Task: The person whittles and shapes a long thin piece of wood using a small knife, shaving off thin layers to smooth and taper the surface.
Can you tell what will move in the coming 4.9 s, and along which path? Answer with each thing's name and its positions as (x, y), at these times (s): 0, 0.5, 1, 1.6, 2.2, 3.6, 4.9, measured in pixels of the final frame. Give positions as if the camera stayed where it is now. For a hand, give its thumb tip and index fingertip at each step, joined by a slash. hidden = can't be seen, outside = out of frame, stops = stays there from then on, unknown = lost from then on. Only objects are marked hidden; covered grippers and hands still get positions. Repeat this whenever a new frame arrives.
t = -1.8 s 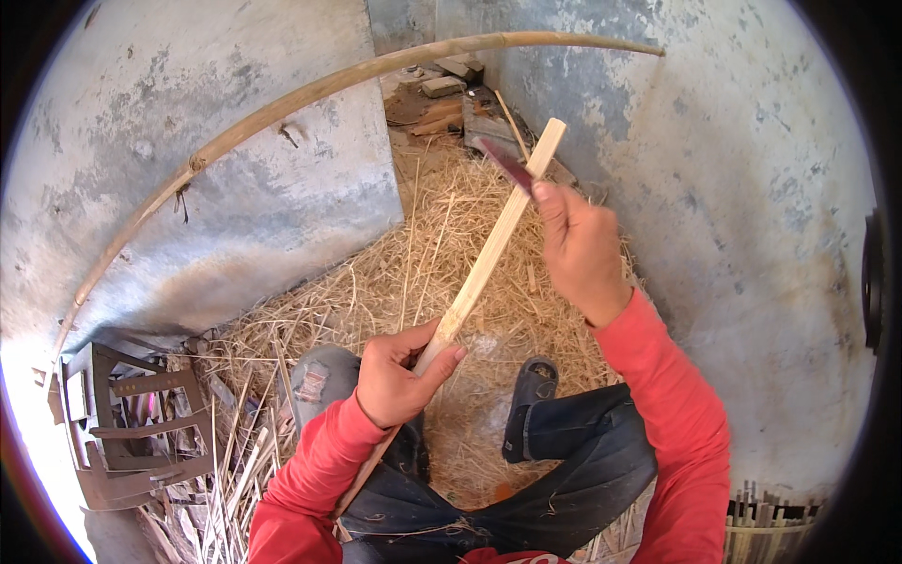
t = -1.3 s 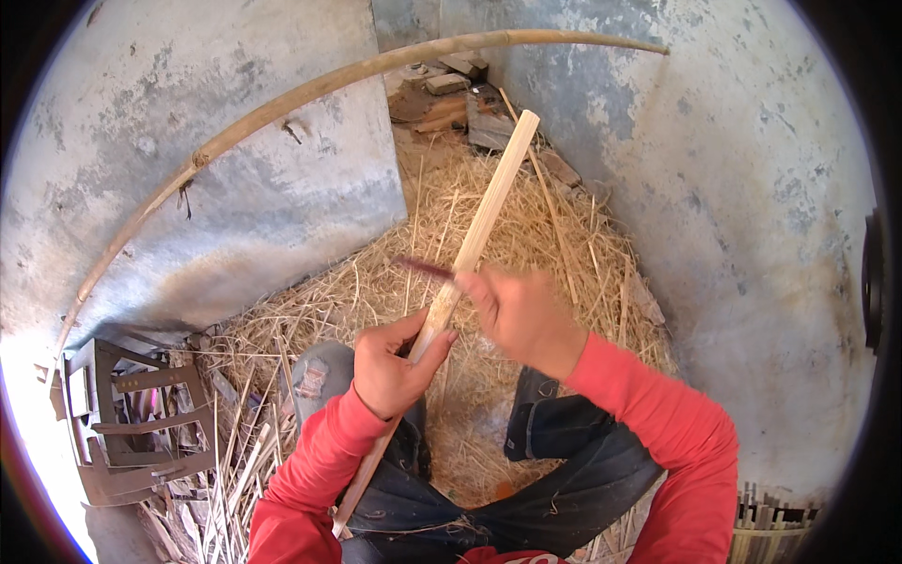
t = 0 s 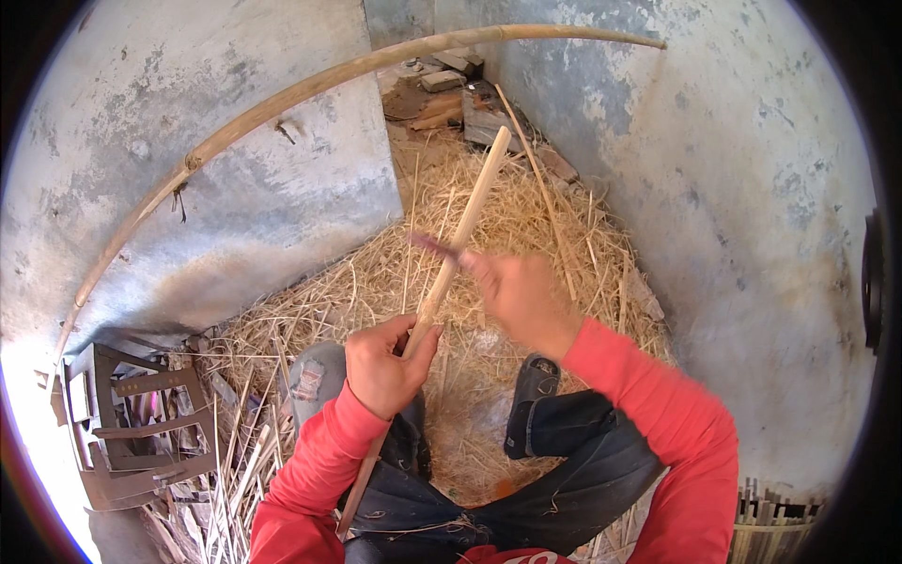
long flat bamboo strip: (423, 321) (419, 318) (428, 318) (449, 326) (476, 343) (466, 333) (443, 319)
small knife with pink handle: (457, 255) (450, 298) (507, 224) (529, 213) (615, 178) (556, 202) (491, 280)
left hand: (435, 332)/(421, 325) (427, 326)/(414, 319) (439, 329)/(420, 325) (458, 347)/(445, 339) (467, 387)/(444, 381) (463, 368)/(460, 330) (452, 344)/(453, 311)
right hand: (470, 264)/(490, 284) (470, 284)/(490, 303) (494, 249)/(508, 266) (493, 239)/(508, 243) (586, 180)/(585, 206) (566, 208)/(578, 242) (475, 299)/(488, 319)

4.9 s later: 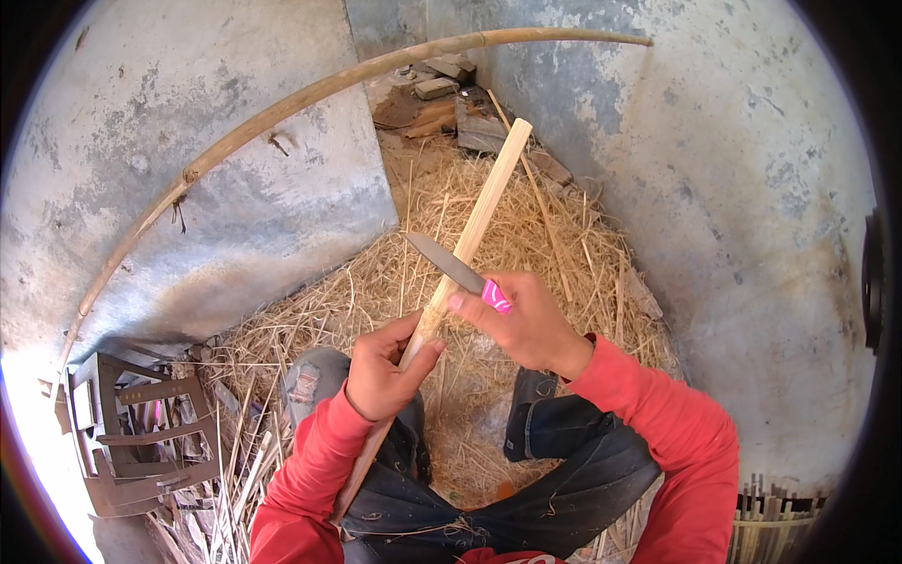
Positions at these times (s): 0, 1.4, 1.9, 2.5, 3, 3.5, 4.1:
long flat bamboo strip: (430, 321) (421, 316) (424, 315) (431, 313) (429, 315) (465, 311) (467, 303)
small knife with pink handle: (474, 282) (447, 274) (443, 256) (441, 278) (490, 233) (553, 179) (528, 204)
left hand: (439, 346)/(440, 313) (439, 331)/(429, 349) (440, 330)/(438, 334) (437, 335)/(435, 335) (439, 337)/(440, 330) (444, 374)/(457, 339) (444, 363)/(456, 331)
right hand: (457, 301)/(473, 320) (458, 289)/(480, 309) (448, 278)/(463, 293) (456, 280)/(466, 299) (470, 250)/(473, 272) (557, 187)/(563, 218) (538, 209)/(544, 252)

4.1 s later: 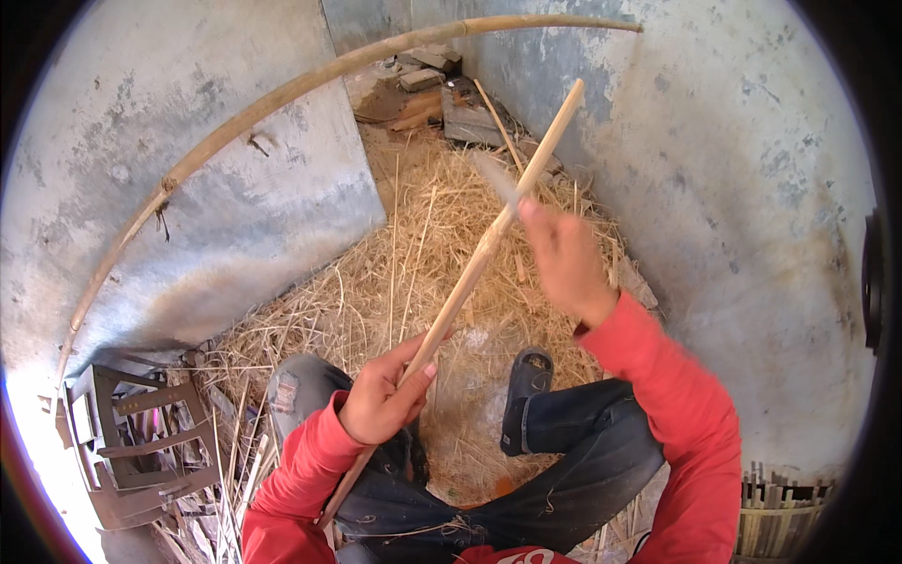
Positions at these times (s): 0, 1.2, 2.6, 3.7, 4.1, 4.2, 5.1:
long flat bamboo strip: (454, 302) (441, 305) (419, 313) (416, 309) (413, 322) (428, 325) (439, 313)
small knife with pink handle: (514, 197) (512, 208) (467, 238) (461, 228) (457, 220) (488, 187) (533, 170)
left hand: (432, 366)/(443, 331) (425, 365)/(436, 331) (413, 369)/(419, 327) (410, 363)/(413, 320) (412, 375)/(412, 333) (412, 378)/(414, 336) (420, 369)/(420, 324)
right hand: (525, 203)/(533, 247) (524, 219)/(528, 263) (468, 249)/(496, 253) (458, 241)/(485, 246) (461, 226)/(483, 230) (484, 200)/(497, 212) (542, 175)/(547, 195)

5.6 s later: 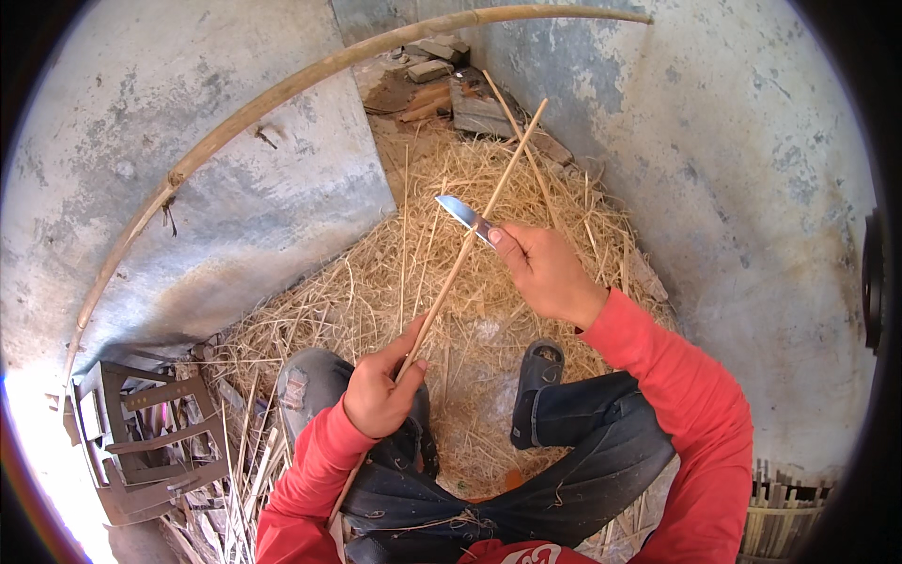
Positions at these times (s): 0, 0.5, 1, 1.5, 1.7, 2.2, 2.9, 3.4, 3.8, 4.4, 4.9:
long flat bamboo strip: (434, 310) (466, 312) (440, 320) (447, 313) (456, 318) (461, 316) (450, 314) (455, 305) (459, 308) (451, 304) (484, 315)
small knife with pink handle: (483, 228) (581, 151) (491, 230) (536, 189) (531, 212) (512, 234) (559, 165) (549, 181) (521, 214) (610, 144) (605, 163)
left hand: (420, 361)/(419, 318) (441, 376)/(446, 329) (431, 372)/(435, 329) (429, 363)/(432, 312) (435, 369)/(443, 317) (435, 371)/(444, 318) (443, 357)/(448, 310) (444, 364)/(449, 312) (444, 366)/(446, 313) (437, 361)/(439, 310) (458, 386)/(463, 328)
right hand: (495, 237)/(503, 254) (583, 162)/(585, 186) (502, 237)/(516, 266) (532, 202)/(546, 246) (509, 228)/(538, 251) (521, 248)/(532, 253) (544, 193)/(552, 194) (545, 197)/(554, 211) (505, 238)/(518, 227) (584, 156)/(592, 164) (577, 169)/(581, 197)

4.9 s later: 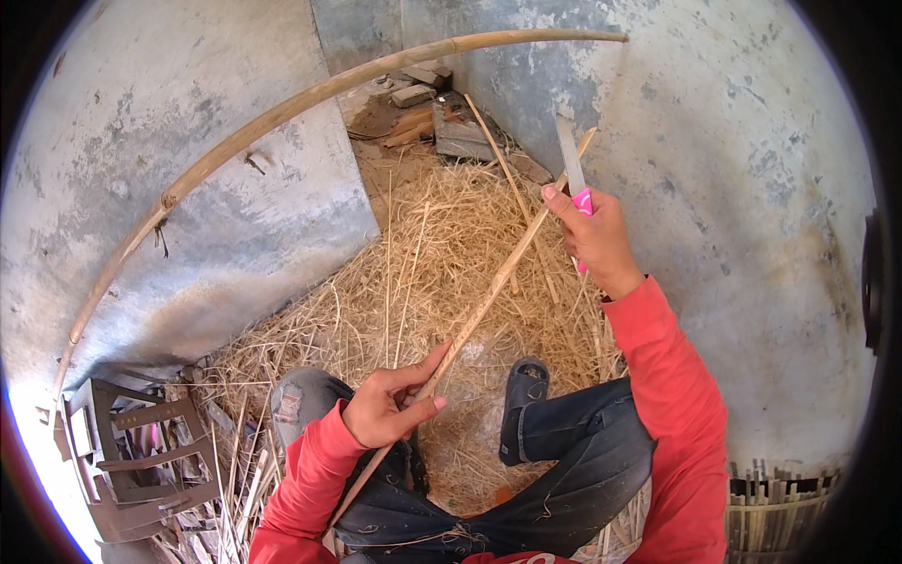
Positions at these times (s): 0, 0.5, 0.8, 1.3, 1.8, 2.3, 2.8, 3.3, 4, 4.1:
long flat bamboo strip: (464, 334) (432, 340) (411, 342) (421, 359) (428, 357) (418, 337) (419, 354) (416, 342) (418, 349) (417, 349)
small knife with pink handle: (576, 185) (481, 247) (451, 305) (503, 218) (540, 188) (547, 178) (483, 238) (479, 209) (458, 236) (469, 228)
left hand: (441, 402)/(444, 347) (416, 354)/(437, 381) (394, 338)/(397, 389) (399, 352)/(396, 404) (400, 357)/(399, 409) (399, 351)/(387, 398) (399, 349)/(402, 401) (390, 340)/(394, 396) (400, 340)/(402, 394) (400, 340)/(401, 395)
right hand: (549, 191)/(555, 218) (475, 262)/(483, 278) (449, 319)/(471, 318) (487, 245)/(512, 270) (539, 192)/(559, 234) (557, 186)/(542, 206) (495, 235)/(498, 253) (482, 213)/(491, 243) (464, 249)/(476, 276) (467, 244)/(478, 269)

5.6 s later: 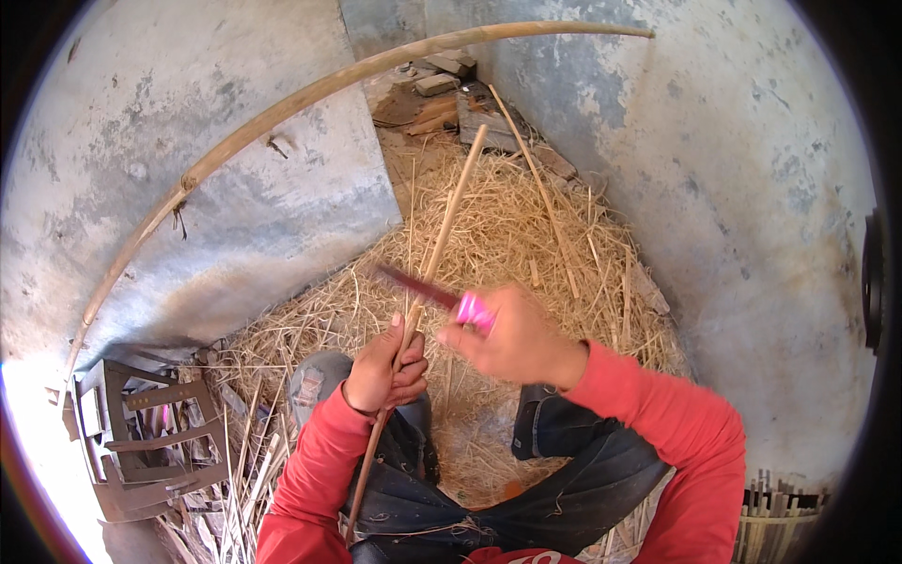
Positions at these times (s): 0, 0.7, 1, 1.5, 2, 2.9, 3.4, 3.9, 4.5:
long flat bamboo strip: (409, 329) (429, 334) (430, 333) (414, 326) (439, 335) (422, 339) (423, 343) (429, 335) (419, 332)
small knife with pink handle: (451, 302) (459, 289) (453, 292) (436, 302) (527, 194) (441, 289) (446, 288) (459, 256) (461, 263)
left hand: (393, 311)/(403, 361) (417, 319)/(421, 367) (416, 321)/(422, 368) (399, 310)/(406, 361) (415, 324)/(415, 386) (409, 319)/(410, 376) (411, 321)/(408, 375) (417, 320)/(422, 370) (408, 313)/(415, 362)
right hand: (449, 338)/(460, 330) (449, 320)/(460, 315) (447, 321)/(462, 322) (432, 326)/(450, 323) (531, 210)/(547, 231) (452, 296)/(472, 306) (458, 291)/(477, 298) (459, 286)/(475, 293) (459, 277)/(468, 299)

